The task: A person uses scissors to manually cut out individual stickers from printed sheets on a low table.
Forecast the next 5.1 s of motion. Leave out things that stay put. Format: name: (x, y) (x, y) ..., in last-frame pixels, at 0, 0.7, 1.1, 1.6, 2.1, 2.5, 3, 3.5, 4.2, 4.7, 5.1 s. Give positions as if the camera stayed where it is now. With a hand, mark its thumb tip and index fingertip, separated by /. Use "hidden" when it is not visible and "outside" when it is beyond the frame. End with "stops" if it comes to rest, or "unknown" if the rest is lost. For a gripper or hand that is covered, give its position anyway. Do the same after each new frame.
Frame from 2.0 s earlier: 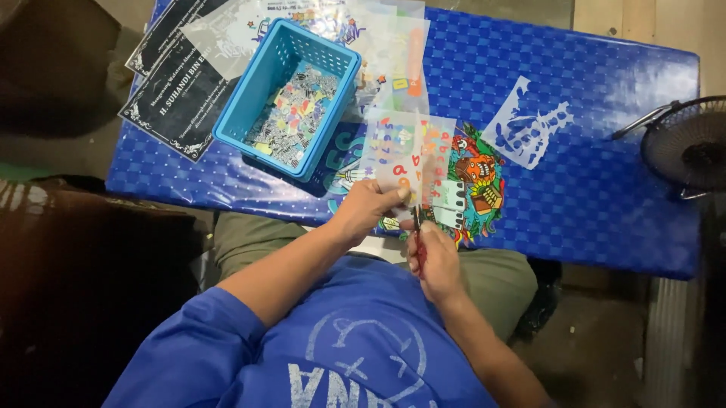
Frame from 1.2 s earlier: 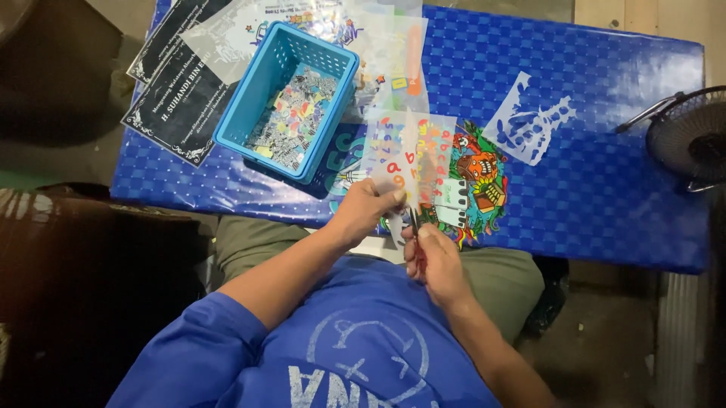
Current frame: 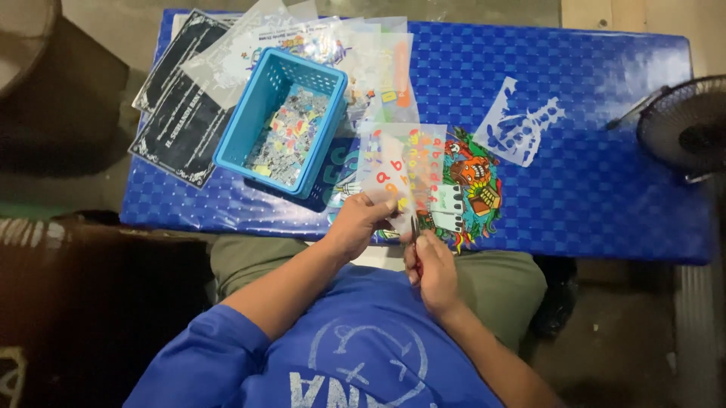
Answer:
red-handled scissors: (415, 238) (410, 235) (408, 232) (436, 212) (451, 207) (435, 223) (417, 233) (417, 228) stops
translucent alphabet sticker sheet: (391, 186) (389, 188) (392, 188) (392, 195) (405, 207) (402, 213) (384, 198) stops
right hand: (423, 237)/(403, 240) (419, 235)/(399, 238) (418, 232)/(398, 239) (422, 210)/(422, 214) (426, 208)/(439, 203) (413, 224)/(421, 221) (426, 225)/(405, 250) (424, 229)/(405, 239) stops

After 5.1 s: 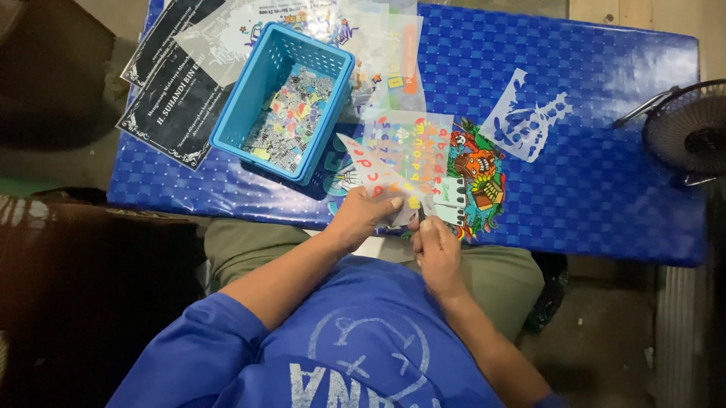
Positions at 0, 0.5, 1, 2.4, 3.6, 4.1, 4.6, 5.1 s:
translucent alphabet sticker sheet: (389, 187) (389, 188) (392, 190) (394, 191) (396, 193) (400, 191) (404, 187) (401, 184)
left hand: (402, 204)/(400, 201) (403, 207)/(403, 203) (405, 207)/(403, 206) (407, 211)/(404, 208) (404, 213)/(400, 212) (394, 211)/(389, 213) (391, 209)/(389, 209) (394, 213)/(396, 207)
right hand: (429, 220)/(410, 231) (430, 220)/(411, 232) (431, 218)/(412, 232) (432, 214)/(417, 242) (429, 217)/(417, 245) (425, 222)/(407, 237) (423, 224)/(407, 244) (422, 226)/(405, 238)

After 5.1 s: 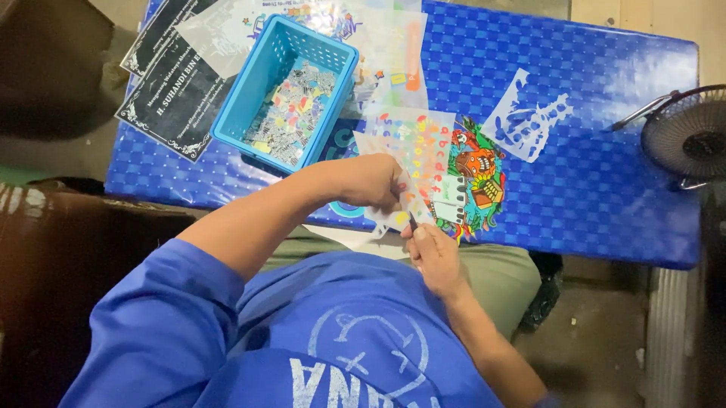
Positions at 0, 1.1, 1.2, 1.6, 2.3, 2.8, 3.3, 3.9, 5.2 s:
red-handled scissors: (413, 224) (412, 227) (411, 226) (445, 213) (443, 185) (422, 197) (406, 216) (393, 235) (400, 215)
translucent alphabet sticker sheet: (399, 184) (403, 186) (406, 179) (415, 187) (405, 188) (402, 203) (392, 193) (399, 185) (417, 186)
left hand: (393, 213)/(395, 207) (395, 202)/(405, 202) (394, 194)/(402, 195) (386, 182)/(388, 180) (378, 185)/(374, 185) (394, 211)/(382, 210) (385, 198)/(381, 202) (380, 197)/(380, 195) (390, 200)/(392, 203)
right hand: (420, 227)/(403, 238) (420, 230)/(401, 236) (409, 241)/(400, 240) (436, 207)/(433, 192) (435, 181)/(438, 178) (419, 196)/(418, 188) (417, 217)/(394, 217) (398, 221)/(377, 227) (408, 213)/(389, 224)

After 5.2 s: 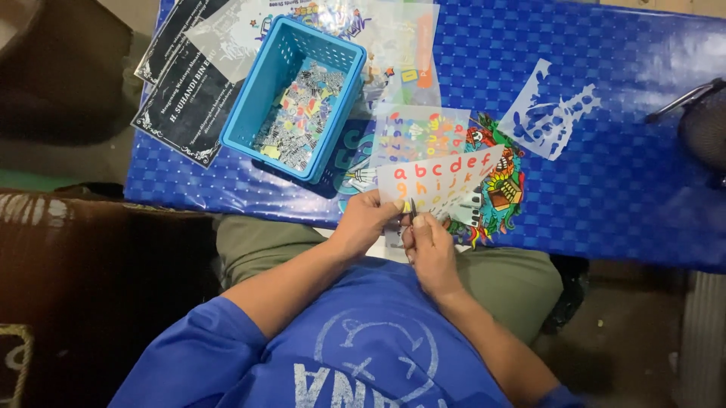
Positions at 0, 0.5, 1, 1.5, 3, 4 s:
translucent alphabet sticker sheet: (431, 187) (418, 191) (424, 191) (424, 194) (416, 203) (400, 214)
left hand: (403, 203)/(405, 205) (407, 202)/(405, 208) (406, 205)/(404, 218) (404, 207)/(399, 221) (397, 210)/(395, 211) (397, 219)/(395, 220)

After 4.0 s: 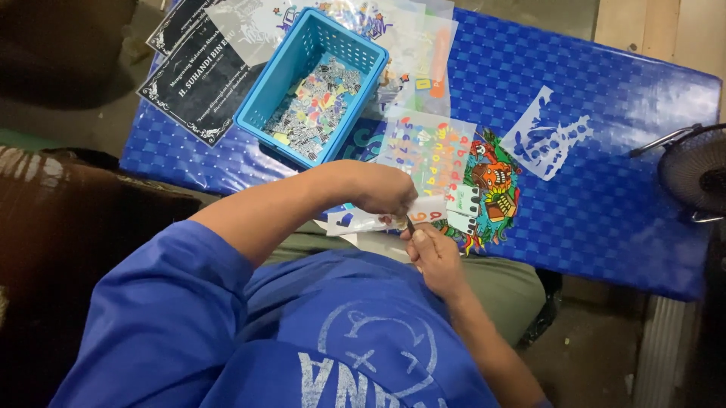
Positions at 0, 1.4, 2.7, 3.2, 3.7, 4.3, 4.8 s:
red-handled scissors: (410, 227) (417, 230) (430, 218) (433, 216) (436, 211) (431, 215) (426, 218)
translucent alphabet sticker sheet: (403, 214) (391, 227) (411, 213) (432, 206) (442, 203) (435, 211) (411, 217)
left hand: (400, 218)/(396, 220) (410, 217)/(405, 223) (415, 212)/(408, 220) (418, 189)/(407, 175) (421, 213)/(419, 214) (418, 213)/(415, 222) (417, 215)/(404, 223)
right hand: (419, 229)/(402, 240) (426, 232)/(409, 241) (433, 222)/(417, 240) (438, 216)/(419, 235) (440, 212)/(420, 236) (438, 218)/(418, 229) (433, 220)/(417, 237)

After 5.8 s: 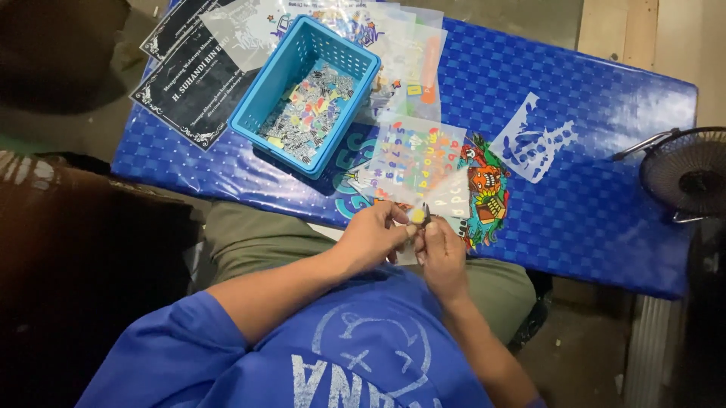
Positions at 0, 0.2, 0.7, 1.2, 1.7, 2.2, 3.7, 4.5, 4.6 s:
red-handled scissors: (427, 216) (427, 215) (427, 215) (425, 215) (421, 223) (419, 225) (437, 220) (452, 215) (455, 213)
translucent alphabet sticker sheet: (437, 209) (413, 197) (415, 203) (403, 199) (386, 190) (382, 188) (431, 198) (425, 173) (425, 173)
small yellow letter sticker: (419, 215) (419, 214) (420, 214) (418, 213) (412, 216) (411, 218) (432, 210) (419, 175) (409, 165)
left hand: (403, 236)/(403, 227) (406, 235)/(403, 237) (414, 223)/(412, 221) (414, 217)/(411, 221) (406, 211)/(410, 215) (405, 215)/(408, 217) (425, 205)/(426, 207) (411, 174)/(415, 170) (404, 164)/(407, 159)
right hand: (434, 219)/(415, 238) (434, 217)/(414, 243) (433, 220)/(412, 236) (433, 221)/(412, 236) (427, 226)/(408, 235) (425, 229)/(404, 240) (442, 224)/(424, 229) (457, 215)/(439, 228) (459, 219)/(443, 220)

